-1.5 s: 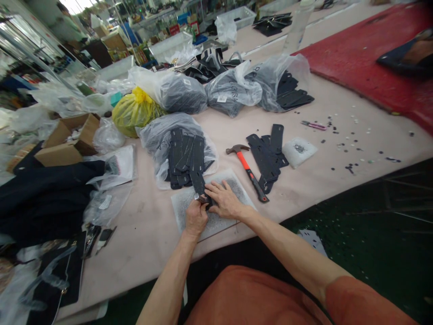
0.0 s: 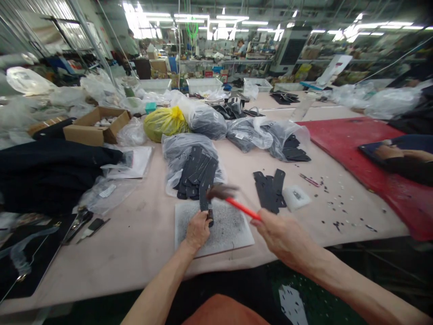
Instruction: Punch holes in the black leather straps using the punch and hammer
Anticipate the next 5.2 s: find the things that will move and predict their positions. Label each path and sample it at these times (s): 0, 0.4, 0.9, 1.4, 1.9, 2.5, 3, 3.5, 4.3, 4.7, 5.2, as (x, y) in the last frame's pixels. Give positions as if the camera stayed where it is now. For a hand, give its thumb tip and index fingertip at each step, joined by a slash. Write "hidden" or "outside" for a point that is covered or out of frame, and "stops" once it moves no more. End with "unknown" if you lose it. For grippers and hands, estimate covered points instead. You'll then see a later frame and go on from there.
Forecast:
red-handled claw hammer: (244, 209) (240, 215) (252, 201) (251, 205) stops
metal hole punch: (209, 214) (210, 216) (208, 214) (191, 205) (183, 210) (183, 211) (184, 211) (185, 210) (190, 201) (198, 198) (199, 199)
black leather strap: (205, 200) (205, 200) (205, 200) (206, 203) (207, 207) (233, 197) (278, 186) stops
black leather strap: hidden hidden hidden hidden hidden hidden (210, 173) (211, 173) (207, 220) (209, 221) (210, 222)
left hand: (207, 220)/(211, 218) (208, 220)/(212, 219) (208, 219)/(211, 217) (201, 212)/(203, 210) (193, 214)/(194, 213) (192, 215)/(194, 214) (192, 214)/(194, 213) (192, 214)/(194, 213) (198, 206)/(199, 205) (204, 204)/(207, 202) (206, 204)/(208, 202)
right hand: (262, 217)/(270, 227) (261, 218)/(267, 227) (250, 204)/(249, 203) (214, 225)/(209, 212) (210, 224)/(210, 212) (235, 189)/(234, 181) (207, 180)/(215, 179) (208, 177)/(215, 174) (203, 239)/(213, 216) (205, 242)/(212, 218) (206, 241)/(213, 218)

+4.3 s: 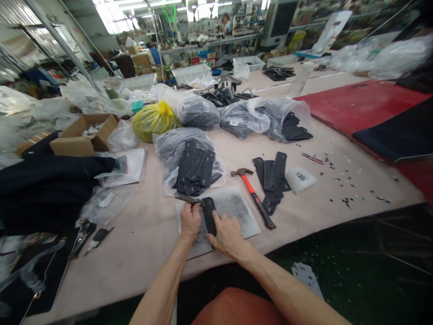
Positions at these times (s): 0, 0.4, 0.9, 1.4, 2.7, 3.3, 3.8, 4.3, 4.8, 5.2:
red-handled claw hammer: (253, 194) (253, 194) (253, 194) (253, 194) (253, 194) (253, 194) (252, 192) (254, 169) (272, 155) (235, 193)
metal hole punch: (189, 200) (197, 195) (198, 197) (204, 200) (203, 198) (208, 198) stops
black leather strap: (210, 216) (212, 217) (213, 218) (214, 218) (213, 219) (213, 222) (214, 226) stops
left hand: (197, 204)/(199, 202) (204, 200)/(207, 198) (206, 201)/(208, 198) stops
right hand: (207, 236)/(214, 211) (209, 239)/(214, 214) (210, 238)/(214, 214) (211, 237)/(215, 213) (211, 237)/(215, 213) (210, 239)/(213, 215) (256, 200)/(257, 197) (252, 177)/(250, 187) (256, 182)/(257, 193) (248, 190)/(255, 198)

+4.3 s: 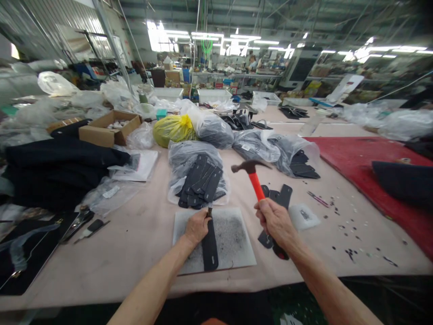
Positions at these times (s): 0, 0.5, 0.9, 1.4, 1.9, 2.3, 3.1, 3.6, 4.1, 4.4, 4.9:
red-handled claw hammer: (260, 195) (282, 186) (239, 214) (247, 208) (252, 212) stops
metal hole punch: (209, 213) (209, 211) (209, 213) (207, 213) (201, 215) (195, 218) (195, 220) (196, 220) (198, 221) (203, 224) (202, 222)
black leather strap: (209, 245) (209, 245) (209, 245) (209, 245) (208, 239) (210, 240) (205, 214) stops
right hand: (260, 203)/(256, 211) (266, 209)/(265, 219) (256, 214)/(260, 223) (242, 215)/(243, 209) (207, 248)/(212, 223) (210, 271)/(212, 235) (212, 236)/(208, 216) (214, 234)/(209, 216) (214, 234)/(210, 216) (214, 233)/(210, 216) (233, 216)/(233, 207)

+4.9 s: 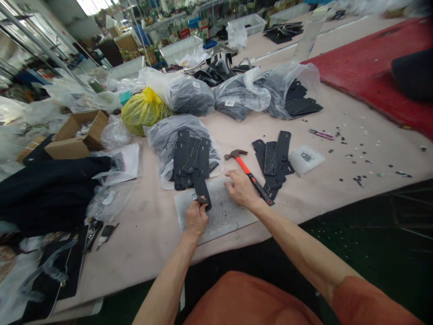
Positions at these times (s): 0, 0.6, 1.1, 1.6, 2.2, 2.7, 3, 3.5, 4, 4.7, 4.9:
red-handled claw hammer: (248, 173) (245, 167) (257, 154) (247, 175) (246, 173) (251, 183) stops
metal hole punch: (199, 200) (204, 201) (203, 198) (203, 199) (200, 199) (173, 197) (184, 202) stops
black leather strap: (201, 190) (201, 190) (201, 190) (201, 190) (201, 190) (200, 192) (202, 192) (203, 188) (245, 181) (264, 172) (262, 176)
left hand: (203, 204)/(206, 199) (203, 206)/(205, 202) (203, 205)/(205, 202) (203, 205)/(205, 202) (203, 205)/(205, 201) (187, 200)/(189, 198) (191, 205)/(194, 201) (188, 205)/(190, 202) (190, 205)/(192, 201) stops
right hand: (228, 184)/(226, 176) (240, 170)/(242, 178) (240, 194)/(247, 200) (239, 197)/(244, 204) (234, 186)/(232, 178) (210, 201)/(202, 195) (210, 190)/(204, 183) (202, 183)/(202, 180) (251, 156)/(248, 169) (276, 146)/(265, 151) (278, 146)/(258, 143)

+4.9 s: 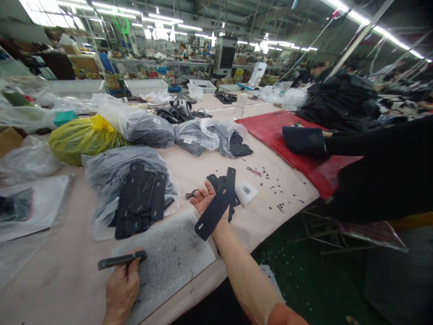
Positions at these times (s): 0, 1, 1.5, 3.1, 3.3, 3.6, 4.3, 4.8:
metal hole punch: (122, 260) (121, 259) (127, 256) outside outside outside outside outside
black leather strap: (214, 213) (223, 203) hidden (229, 190) (229, 190) (229, 190) hidden hidden
pink tweezers: (254, 172) (254, 172) (254, 172) hidden hidden hidden outside outside
left hand: (136, 258)/(139, 251) (136, 258)/(139, 251) (135, 260)/(140, 253) outside outside outside outside outside
right hand: (223, 187)/(207, 184) (230, 180)/(215, 176) unknown

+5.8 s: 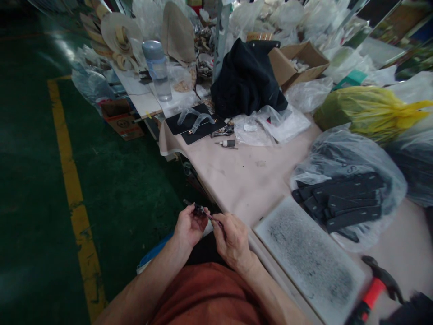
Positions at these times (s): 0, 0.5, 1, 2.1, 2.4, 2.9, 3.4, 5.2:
metal hole punch: (197, 209) (196, 207) (190, 204) (189, 204) (191, 205) (191, 206) (193, 206) (171, 195)
pink tweezers: (215, 219) (213, 220) (215, 219) (209, 215) (207, 215) (205, 213) (206, 215) (231, 212)
left hand: (196, 205)/(198, 207) (195, 203)/(199, 205) (191, 202)/(194, 202) (187, 202)/(189, 201) (190, 202)/(193, 201) (190, 204)/(193, 204) (191, 203)/(193, 203) (180, 195)/(181, 192)
right hand: (215, 225)/(211, 220) (217, 227)/(212, 223) (220, 226)/(216, 221) (214, 222)/(210, 218) (208, 220)/(204, 217) (205, 219)/(201, 215) (208, 221)/(203, 216) (237, 216)/(235, 213)

